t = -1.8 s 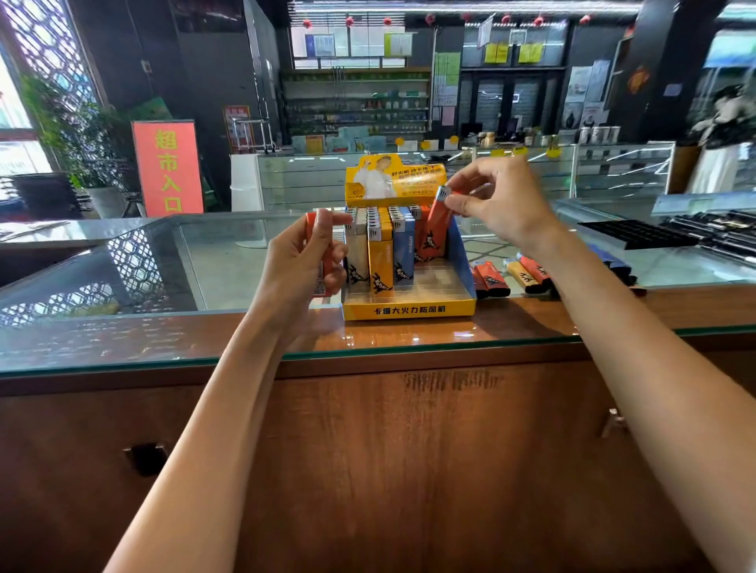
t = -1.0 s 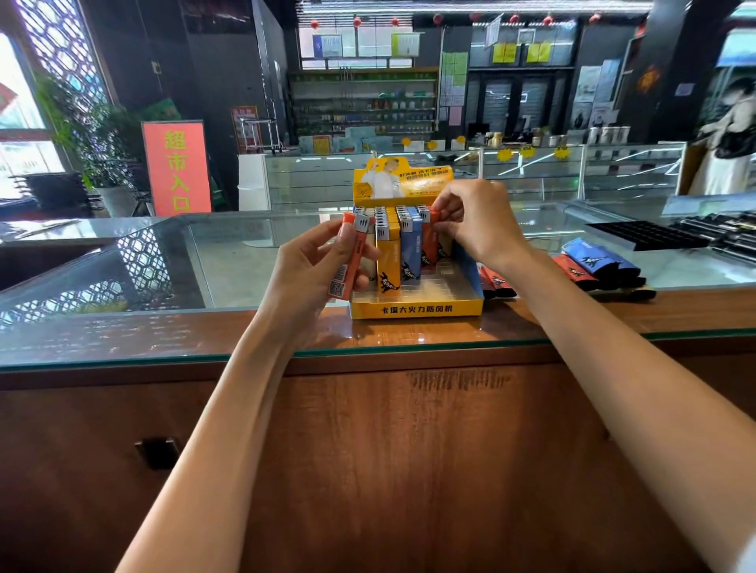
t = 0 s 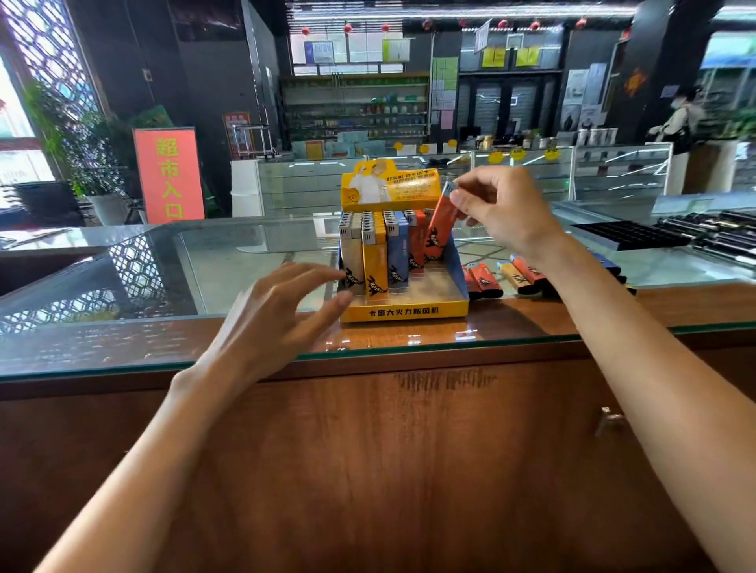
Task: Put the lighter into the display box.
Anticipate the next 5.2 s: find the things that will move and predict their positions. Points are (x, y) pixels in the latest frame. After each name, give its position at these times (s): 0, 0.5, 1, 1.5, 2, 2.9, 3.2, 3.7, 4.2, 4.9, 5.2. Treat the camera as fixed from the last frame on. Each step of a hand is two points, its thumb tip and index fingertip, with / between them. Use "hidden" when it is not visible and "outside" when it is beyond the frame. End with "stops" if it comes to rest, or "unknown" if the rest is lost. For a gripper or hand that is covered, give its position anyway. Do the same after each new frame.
red lighter: (442, 220) (419, 240) stops
tan lighter: (515, 278) (515, 278) (515, 278) (515, 278) (515, 278) (515, 278) (517, 279) hidden hidden (544, 232) (471, 252)
red lighter: hidden hidden hidden hidden hidden hidden hidden hidden hidden (512, 243) (437, 258)
left hand: (353, 292)/(346, 270) (340, 330)/(325, 330) (339, 331)/(328, 329) (339, 329)/(329, 329) (387, 282)/(377, 283) (512, 244)/(488, 242) (545, 261)/(483, 259) (516, 276)/(500, 286) (512, 266)/(504, 251) (558, 250)/(546, 249) (495, 262)/(489, 258)
right hand: (452, 194)/(449, 189) (421, 215)/(421, 203) (420, 213)/(424, 202) (414, 227)/(423, 213) (538, 199)/(537, 190) (635, 277)/(637, 274) (639, 275)/(637, 273) (640, 273)/(635, 274) (640, 274)/(634, 273) (637, 286)/(635, 276) (539, 219)/(530, 222)

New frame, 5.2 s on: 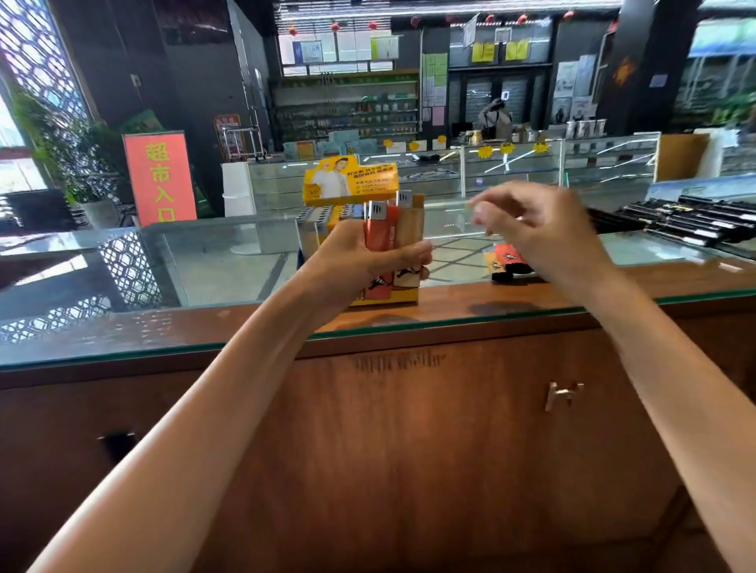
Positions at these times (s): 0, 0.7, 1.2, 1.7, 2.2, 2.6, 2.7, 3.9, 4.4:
tan lighter: (409, 239) (407, 201) (393, 221) (391, 228) hidden hidden hidden hidden hidden
red lighter: hidden (327, 279) (334, 272) (332, 270) (338, 261) (368, 222) (394, 212) (376, 236) hidden
red lighter: (379, 246) (288, 265) (291, 276) (290, 276) (295, 273) (298, 267) (299, 269) (325, 258) (335, 242)
left hand: (430, 247)/(429, 244) (330, 255)/(332, 255) (339, 265)/(348, 259) (337, 262)/(346, 257) (343, 255)/(358, 248) (339, 242)/(356, 249) (338, 238)/(349, 251) (328, 242)/(354, 250) (323, 235)/(359, 246)
right hand: (474, 207)/(469, 209) (414, 184)/(413, 179) (395, 206)/(397, 191) (396, 213)/(394, 200) (339, 224)/(327, 229) (393, 186)/(382, 195) (409, 178)/(407, 185) (375, 220)/(388, 221) (352, 222)/(350, 221)

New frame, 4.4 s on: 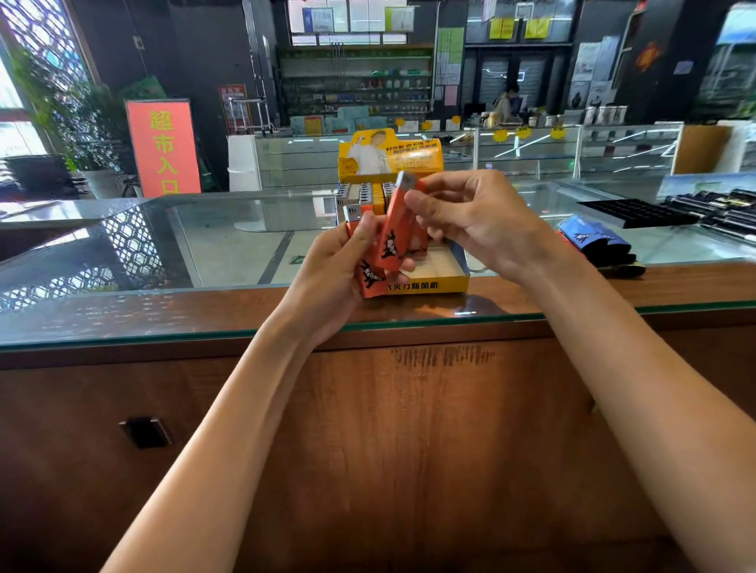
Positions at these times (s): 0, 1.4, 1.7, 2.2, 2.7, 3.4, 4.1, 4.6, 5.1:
red lighter: (398, 222) (420, 238) (420, 238) hidden hidden hidden hidden hidden hidden
red lighter: (367, 258) (381, 240) (388, 238) (427, 221) (421, 229) (421, 221) stops
red lighter: (563, 248) (563, 248) (563, 248) (563, 248) (563, 248) (563, 248) (563, 248) (538, 245) (533, 246)
blue lighter: hidden hidden hidden hidden hidden hidden (574, 241) (552, 247) (541, 246)
left hand: (371, 214)/(409, 227) (382, 227)/(406, 217) (397, 230)/(414, 222) (329, 299)/(324, 281) (332, 301)/(326, 298) (332, 286)/(324, 290) (603, 215)/(547, 234) (575, 236)/(531, 244) (564, 239)/(531, 250)
right hand: (408, 201)/(403, 199) (421, 185)/(416, 204) (395, 207)/(397, 204) (433, 198)/(436, 184) (420, 211)/(425, 198) (509, 187)/(511, 182) (655, 263)/(659, 255) stops

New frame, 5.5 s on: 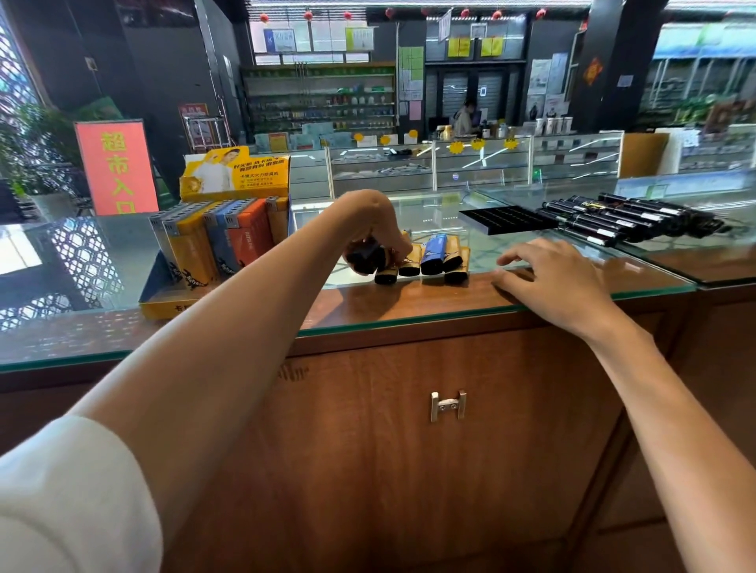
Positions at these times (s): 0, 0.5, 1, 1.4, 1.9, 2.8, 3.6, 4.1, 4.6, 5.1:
tan lighter: hidden hidden (398, 225) (342, 223) (264, 234) (276, 221) hidden hidden hidden hidden
tan lighter: hidden hidden (385, 229) (323, 226) (169, 242) (119, 251) (199, 243) (275, 214) (277, 233) hidden
red lighter: (358, 256) (345, 262) (328, 268) (312, 275) (234, 273) (79, 269) (159, 264) (167, 263) (131, 276) (151, 284)
blue lighter: (373, 255) (362, 257) (367, 225) (304, 244) (146, 257) (75, 277) (152, 269) (154, 271) (105, 281) (123, 289)
left hand: (400, 253)/(378, 257) (388, 256)/(372, 255) (407, 253)/(391, 250) (361, 241)/(361, 248) (212, 247)/(211, 248) (115, 235)/(145, 240) (183, 233)/(211, 253) (178, 224)/(209, 233) (133, 233)/(182, 239) (151, 237)/(197, 238)
right hand: (489, 266)/(497, 256) (489, 268)/(498, 256) (488, 270)/(498, 260) (421, 228)/(418, 223) (271, 210)/(263, 214) (268, 206)/(271, 187) (196, 213)/(202, 207) (274, 192)/(280, 182) (272, 215)/(277, 199) (168, 243)/(158, 246)

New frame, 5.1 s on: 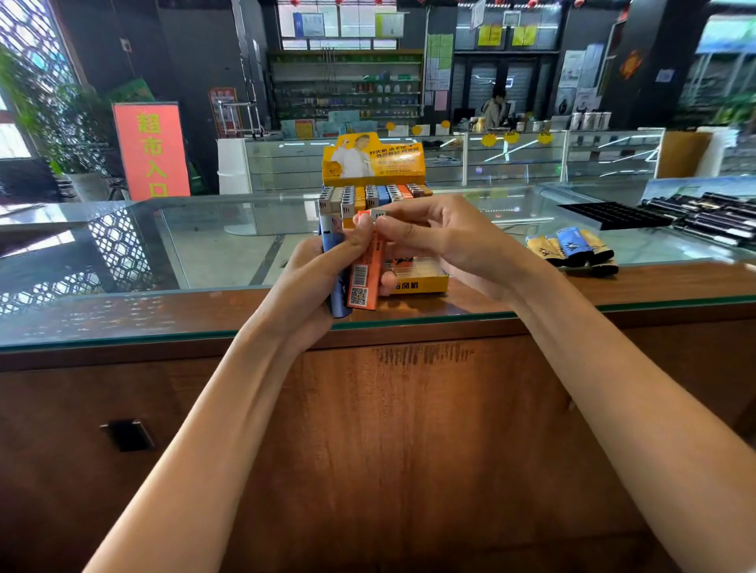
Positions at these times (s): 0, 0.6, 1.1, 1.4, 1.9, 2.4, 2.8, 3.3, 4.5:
red lighter: (367, 262) (412, 219) (404, 230) stops
blue lighter: (334, 266) (292, 261) (298, 265) (310, 263) (359, 266) (378, 245) (381, 222) (380, 234) (380, 231)
left hand: (370, 218)/(396, 221) (333, 211)/(344, 251) (306, 225)/(329, 236) (317, 247)/(342, 235) (376, 260)/(383, 241) (364, 247)/(356, 223) (313, 296)/(311, 282) (316, 301)/(316, 291) (580, 206)/(531, 241)
right hand: (376, 225)/(359, 227) (424, 194)/(430, 191) (399, 210)/(409, 202) (397, 220)/(409, 213) (397, 204)/(404, 214) (387, 199)/(380, 206) (381, 185)/(374, 173) (377, 206)/(380, 192) (637, 266)/(642, 264)

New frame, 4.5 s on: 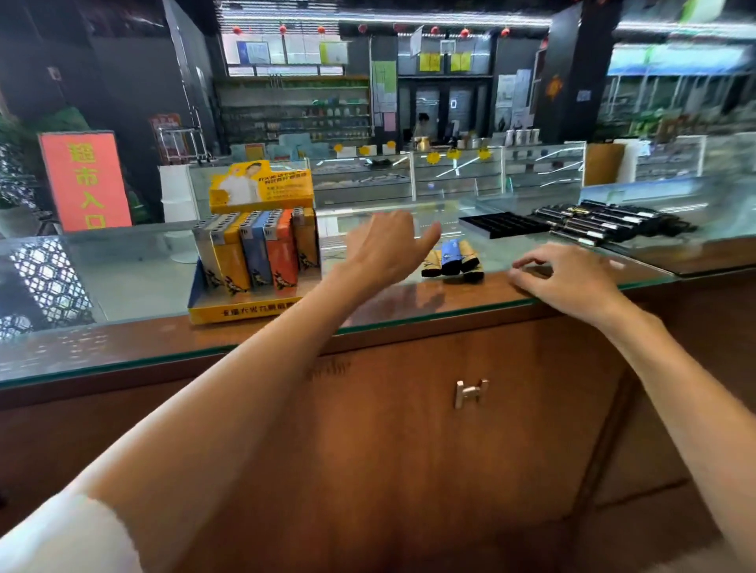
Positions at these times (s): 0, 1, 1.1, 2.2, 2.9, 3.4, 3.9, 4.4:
tan lighter: hidden hidden hidden (361, 261) (311, 219) (306, 236) (305, 244) (303, 244)
tan lighter: hidden hidden hidden hidden hidden (164, 272) (178, 275) (183, 280)
bunch of blue and tan lighters: (451, 258) (433, 255) (433, 233) (338, 262) (155, 272) (139, 281) (147, 283) (146, 291)
left hand: (440, 221)/(405, 255) (455, 257)/(445, 243) (456, 241)/(439, 234) (374, 271)/(373, 262) (202, 252)/(201, 252) (183, 266)/(187, 261) (187, 272)/(200, 261) (187, 280)/(199, 262)
right hand: (506, 271)/(513, 269) (512, 267)/(516, 263) (513, 267)/(517, 266) (342, 248)/(357, 241) (327, 197)/(308, 217) (311, 229)/(307, 205) (305, 238)/(307, 215) (185, 244)/(196, 240)

